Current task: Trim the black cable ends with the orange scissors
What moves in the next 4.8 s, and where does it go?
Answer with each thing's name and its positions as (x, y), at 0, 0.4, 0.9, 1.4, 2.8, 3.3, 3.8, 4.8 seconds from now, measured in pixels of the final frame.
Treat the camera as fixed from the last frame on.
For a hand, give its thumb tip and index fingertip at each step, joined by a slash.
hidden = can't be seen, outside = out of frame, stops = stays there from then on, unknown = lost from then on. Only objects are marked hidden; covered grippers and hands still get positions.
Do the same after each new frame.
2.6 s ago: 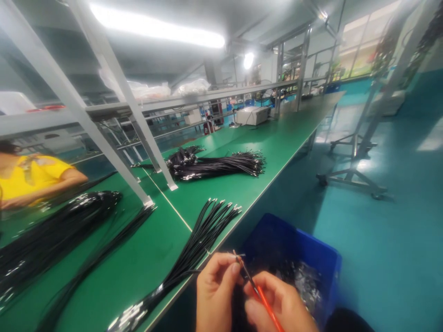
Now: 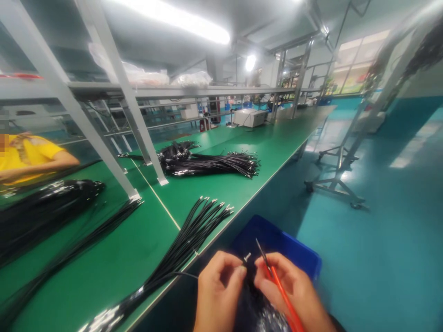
orange-handled scissors: (276, 279) (269, 287) (301, 265) (290, 265) (283, 269) (272, 274) (267, 272) (265, 271)
black cable: hidden hidden hidden (183, 245) (189, 285) (188, 286) (183, 284) (183, 282)
left hand: (241, 266)/(242, 272) (238, 267)/(238, 273) (234, 290)/(236, 286) (187, 266)/(191, 259) (247, 278)/(251, 289) (245, 278)/(247, 283) (242, 264)/(241, 273) (244, 260)/(242, 260)
right hand: (254, 279)/(257, 269) (257, 295)/(248, 292) (292, 264)/(278, 260) (282, 258)/(269, 256) (261, 259)/(265, 250) (258, 263)/(259, 257) (251, 268)/(252, 258) (251, 264)/(250, 256)

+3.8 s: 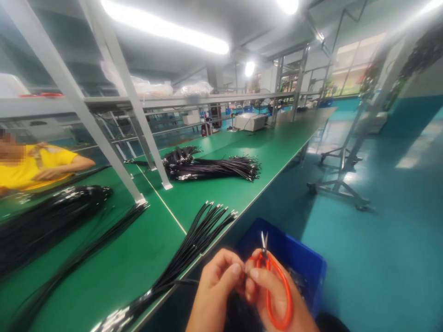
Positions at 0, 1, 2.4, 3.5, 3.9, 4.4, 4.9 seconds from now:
orange-handled scissors: (269, 270) (266, 269) (273, 274) (252, 294) (254, 294) (258, 295) (259, 296)
black cable: (190, 281) (189, 280) (186, 280) (180, 281) (185, 279) (188, 279) (189, 280)
left hand: (245, 263)/(244, 271) (246, 258)/(245, 260) (247, 273)/(241, 280) (235, 264)/(235, 265) (240, 269)/(239, 273) (244, 272)/(243, 274) (243, 268)/(242, 271)
right hand: (253, 266)/(254, 257) (253, 262)/(252, 256) (250, 261)/(256, 254) (235, 303)/(236, 291) (230, 295)/(239, 290) (234, 293)/(245, 297) (240, 304)/(249, 298)

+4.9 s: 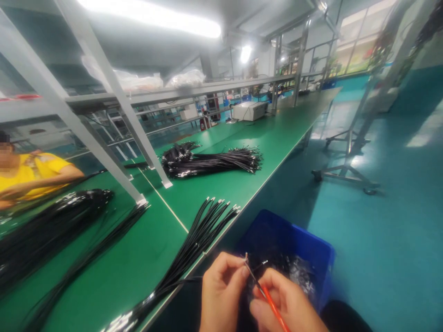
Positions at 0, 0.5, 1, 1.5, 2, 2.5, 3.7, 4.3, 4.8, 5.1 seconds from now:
orange-handled scissors: (266, 292) (267, 289) (285, 269) (302, 279) (270, 274) (286, 268) (286, 273) (280, 285) (285, 283) (271, 258)
black cable: (192, 279) (195, 278) (198, 279) (202, 277) (207, 274) (206, 275) (199, 278) (196, 278) stops
left hand: (248, 264)/(247, 268) (247, 263)/(250, 269) (252, 270)/(255, 278) (250, 266)/(256, 278) (253, 269)/(261, 280) (251, 264)/(259, 276) (251, 260)/(250, 267) (250, 266)/(247, 272) (249, 267)/(246, 271) (254, 271)/(245, 277)
right hand: (247, 301)/(256, 294) (249, 300)/(259, 293) (262, 265)/(270, 252) (276, 258)/(286, 248) (276, 266)/(263, 270) (264, 252)/(273, 246) (262, 278)/(267, 266) (262, 297)/(264, 281) (264, 288)/(271, 270) (247, 255)/(257, 243)

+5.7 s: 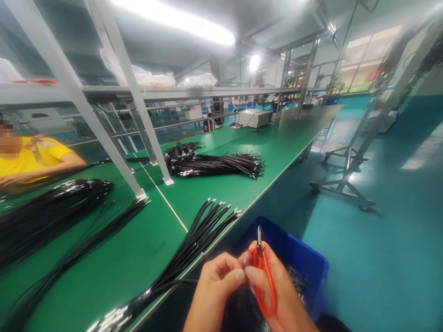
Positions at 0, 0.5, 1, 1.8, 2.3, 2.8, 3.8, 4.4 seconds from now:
orange-handled scissors: (263, 267) (268, 275) (272, 289) (279, 294) (276, 289) (306, 262) (294, 269) (295, 275)
black cable: (189, 280) (194, 281) (185, 280) (188, 279) (191, 278) (202, 284) hidden hidden
black cable: hidden hidden hidden hidden hidden hidden (181, 283) (197, 292)
left hand: (248, 269)/(243, 277) (255, 274)/(247, 280) (241, 262)/(239, 270) (247, 268)/(241, 271) (251, 269)/(242, 275) (273, 322)/(272, 317) (230, 258)/(234, 255) (261, 284)/(261, 296)
right hand: (245, 266)/(251, 252) (255, 262)/(260, 255) (274, 292)/(257, 288) (278, 309)/(262, 299) (277, 291)/(261, 296) (296, 259)/(285, 254) (272, 254)/(278, 248) (271, 265)/(280, 256)

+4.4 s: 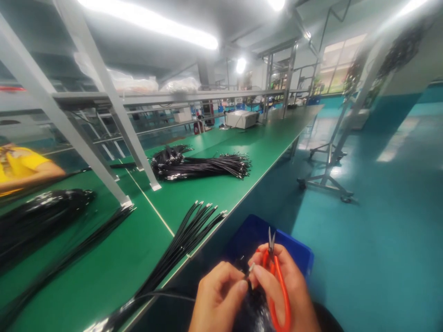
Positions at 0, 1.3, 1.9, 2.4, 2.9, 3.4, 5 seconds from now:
orange-handled scissors: (273, 267) (258, 273) (255, 271) (255, 269) (250, 284) (243, 293) (257, 285)
black cable: (181, 296) (174, 296) (170, 294) (171, 296) (170, 296) (167, 291) (178, 291)
left hand: (245, 280)/(246, 292) (236, 263)/(232, 271) (227, 269)/(233, 267) (236, 271)/(230, 279) (232, 272)/(227, 276) (227, 267)/(225, 269) (234, 271)/(236, 272)
right hand: (251, 261)/(261, 251) (244, 262)/(246, 265) (244, 257)/(243, 256) (235, 258)/(243, 251) (239, 268)/(241, 264) (221, 301)/(222, 292) (242, 300)/(246, 277)

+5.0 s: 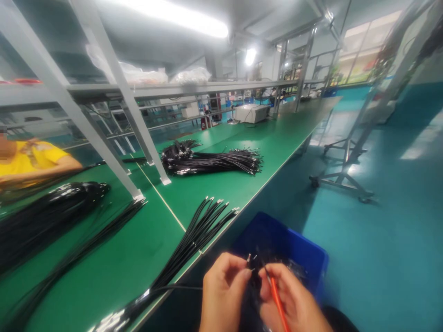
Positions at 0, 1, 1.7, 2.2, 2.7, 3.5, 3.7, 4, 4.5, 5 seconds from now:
orange-handled scissors: (273, 288) (284, 288) (273, 289) (295, 275) (291, 266) (286, 265) (288, 270) (287, 269) (280, 270) (275, 271)
black cable: hidden hidden hidden hidden (192, 241) (197, 283) (194, 288) (195, 290) (194, 291) (187, 288)
left hand: (247, 270)/(249, 272) (250, 271)/(243, 276) (252, 275)/(240, 281) (249, 271)/(249, 266) (197, 258)/(201, 256) (256, 268)/(266, 270) (258, 279)/(257, 282) (261, 281)/(259, 287) (261, 279)/(256, 278) (249, 263)/(250, 275)
right hand: (257, 302)/(260, 277) (278, 295)/(260, 284) (267, 293)/(260, 290) (289, 295)/(274, 278) (285, 267)/(275, 255) (265, 263)/(271, 250) (266, 265)/(275, 250) (263, 261)/(273, 251) (264, 263)/(265, 256) (257, 270)/(260, 261)

